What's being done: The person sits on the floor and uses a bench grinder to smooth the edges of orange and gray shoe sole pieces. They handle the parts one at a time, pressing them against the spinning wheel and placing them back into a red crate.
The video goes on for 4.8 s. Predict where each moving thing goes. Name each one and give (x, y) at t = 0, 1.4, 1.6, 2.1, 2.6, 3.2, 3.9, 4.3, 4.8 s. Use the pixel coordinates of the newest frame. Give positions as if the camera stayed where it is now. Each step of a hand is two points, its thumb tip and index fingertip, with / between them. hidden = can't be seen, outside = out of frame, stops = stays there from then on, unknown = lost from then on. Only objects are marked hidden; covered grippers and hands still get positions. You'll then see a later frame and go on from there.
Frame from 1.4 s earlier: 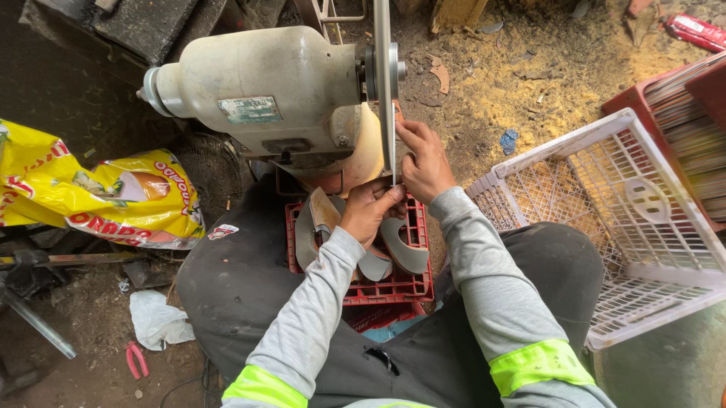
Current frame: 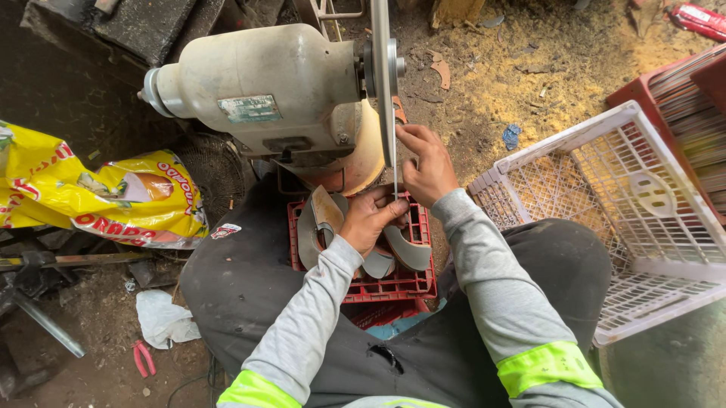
gray curved sole piece: (395, 159) (386, 237) (403, 181) (396, 152) (401, 228) (323, 259) (330, 235) (331, 238) (330, 222)
gray curved sole piece: (402, 249) (402, 249) (402, 249) (402, 249) (402, 249) (402, 249) (402, 249) (389, 225) (413, 187)
left hand: (403, 204)/(408, 192) (378, 278)/(371, 249) (412, 232)/(416, 214) (401, 192)/(407, 190) (409, 274)/(398, 251) (307, 250)/(312, 251) (315, 205)/(309, 192) (315, 210)/(304, 191) (413, 242)/(409, 217)
right hand: (414, 162)/(399, 127) (408, 227)/(404, 204) (423, 189)/(412, 156) (414, 164)/(399, 128) (432, 230)/(405, 204) (360, 269)/(361, 263) (395, 269)/(398, 241) (400, 258)/(399, 240) (406, 225)/(418, 171)

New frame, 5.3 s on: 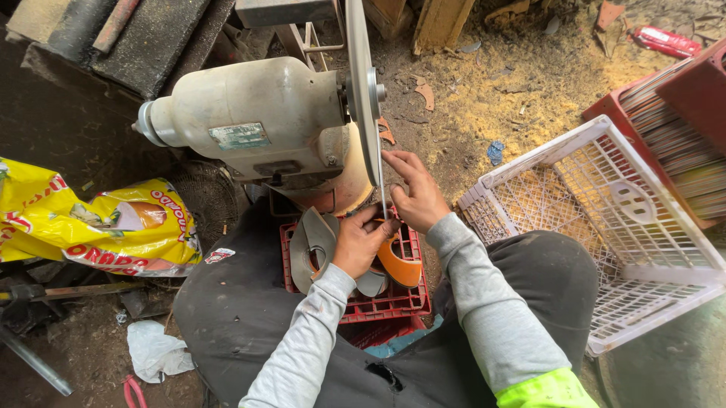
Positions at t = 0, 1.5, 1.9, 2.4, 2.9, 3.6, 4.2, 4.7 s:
gray curved sole piece: (381, 176) (378, 172) (390, 222) (378, 168) (381, 192) (381, 171) (384, 209) (383, 179)
left hand: (394, 222)/(393, 207) (389, 214)/(390, 200) (396, 265)/(383, 238) (388, 209)/(391, 197) (393, 238)/(395, 221) (392, 212)/(392, 198) (397, 260)/(393, 236) (395, 222)/(395, 206)
right hand: (399, 188)/(384, 153) (399, 178)/(381, 144) (415, 218)/(392, 198) (398, 177)/(383, 143) (401, 203)/(383, 171) (399, 179)/(384, 148) (409, 219)/(387, 192) (400, 188)/(384, 155)

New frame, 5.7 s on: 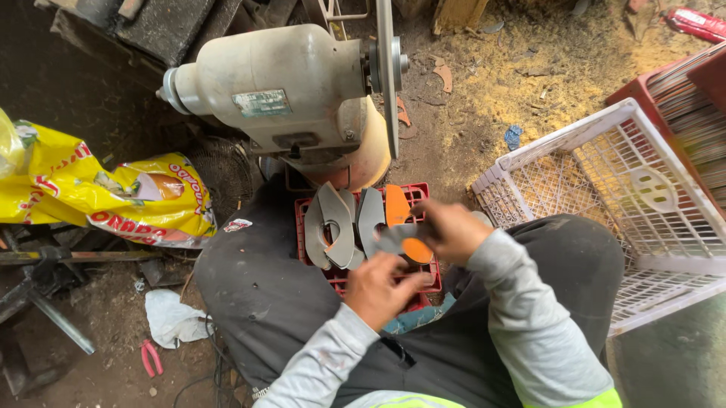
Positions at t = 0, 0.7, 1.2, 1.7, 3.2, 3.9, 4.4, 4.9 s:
gray curved sole piece: (397, 236) (409, 142) (400, 145) (407, 183) (399, 148) (402, 196) (399, 142) (403, 203)
left hand: (427, 278)/(400, 260) (411, 187)/(417, 182) (406, 184)/(415, 183) (417, 225)/(405, 206) (405, 188)/(413, 185) (407, 243)/(387, 220) (406, 181)/(414, 182) (399, 244)/(390, 220)
right hand: (419, 240)/(413, 215) (425, 143)/(410, 124) (421, 150)/(401, 122) (437, 177)/(417, 168) (418, 148)/(400, 127) (448, 193)/(425, 185) (420, 147)/(401, 127) (437, 181)/(414, 178)

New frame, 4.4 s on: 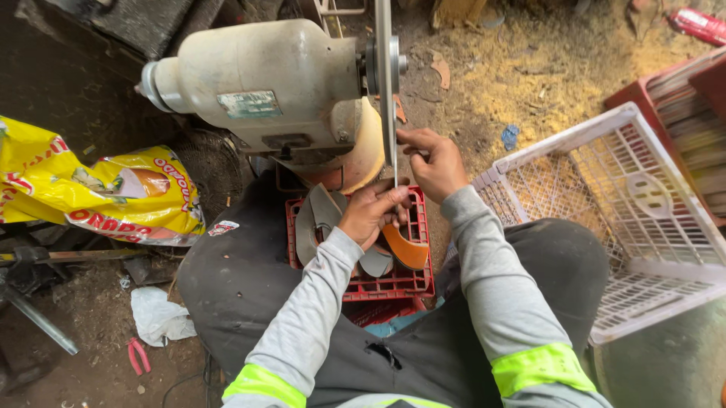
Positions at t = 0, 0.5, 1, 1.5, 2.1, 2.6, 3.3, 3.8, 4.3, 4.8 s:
gray curved sole piece: (395, 150) (397, 213) (431, 197) (404, 159) (395, 163) (406, 231) (398, 144) (397, 188) (345, 237) (332, 231)
left hand: (401, 191)/(409, 191) (393, 255)/(383, 229) (433, 253)/(410, 221) (409, 209)/(410, 193) (403, 207)/(408, 197) (381, 273)/(370, 243) (405, 190)/(408, 182) (406, 234)/(410, 221) (347, 283)/(329, 259) (345, 271)/(319, 250)
right hand: (416, 155)/(397, 133) (433, 191)/(409, 187) (440, 206)/(449, 200) (415, 167)/(408, 143) (415, 174)/(400, 141) (428, 232)/(407, 217) (415, 156)/(399, 124) (413, 199)/(400, 161) (419, 249)/(417, 240) (393, 266)/(404, 230)

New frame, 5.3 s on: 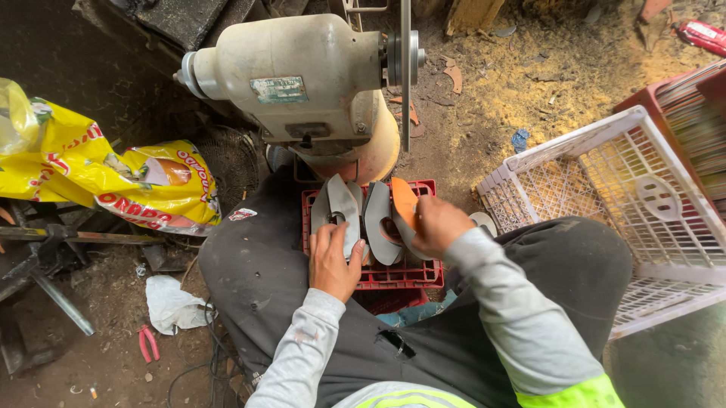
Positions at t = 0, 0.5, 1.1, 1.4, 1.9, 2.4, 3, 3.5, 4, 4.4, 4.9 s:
gray curved sole piece: (348, 209) (357, 185) stops
orange curved sole piece: (405, 206) (423, 204) (426, 113) (427, 113) (443, 163) (425, 118) (427, 110) (427, 123) (425, 111) (428, 115) (443, 147)
left hand: (362, 243)/(347, 224) (408, 231)/(425, 242) (418, 172)/(425, 175) (418, 175)/(424, 176) (423, 219)/(414, 197) (417, 181)/(423, 175) (417, 166)/(423, 171) (417, 185)/(423, 190) (417, 176)/(423, 167) (417, 181)/(422, 180) (424, 214)/(420, 193)
right hand: (417, 232)/(424, 212) (440, 190)/(436, 185) (429, 136)/(419, 111) (432, 140)/(418, 114) (453, 168)/(439, 153) (432, 144)/(419, 112) (431, 139)/(417, 103) (433, 161)/(418, 120) (432, 140)/(419, 108) (432, 154)/(417, 115) (457, 167)/(436, 146)

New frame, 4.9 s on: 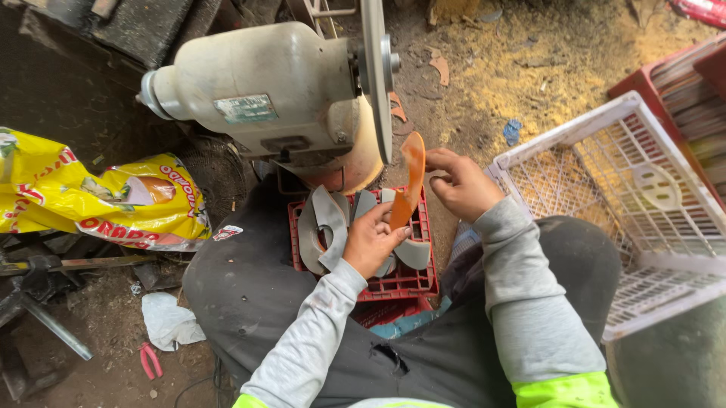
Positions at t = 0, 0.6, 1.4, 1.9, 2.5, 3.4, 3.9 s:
orange curved sole piece: (413, 181) (393, 152) (404, 174) (393, 154) (417, 238) (394, 149) (395, 157)
left hand: (408, 233)/(404, 208) (397, 198)/(404, 192) (409, 220)/(414, 207) (399, 196)/(405, 195) (430, 298)/(413, 293) (403, 195)/(410, 189) (403, 201)/(410, 198)
right hand: (439, 183)/(415, 162) (410, 170)/(394, 127) (418, 180)/(402, 145) (408, 169)/(392, 124) (427, 243)/(412, 220) (409, 153)/(400, 119) (414, 166)/(396, 127)

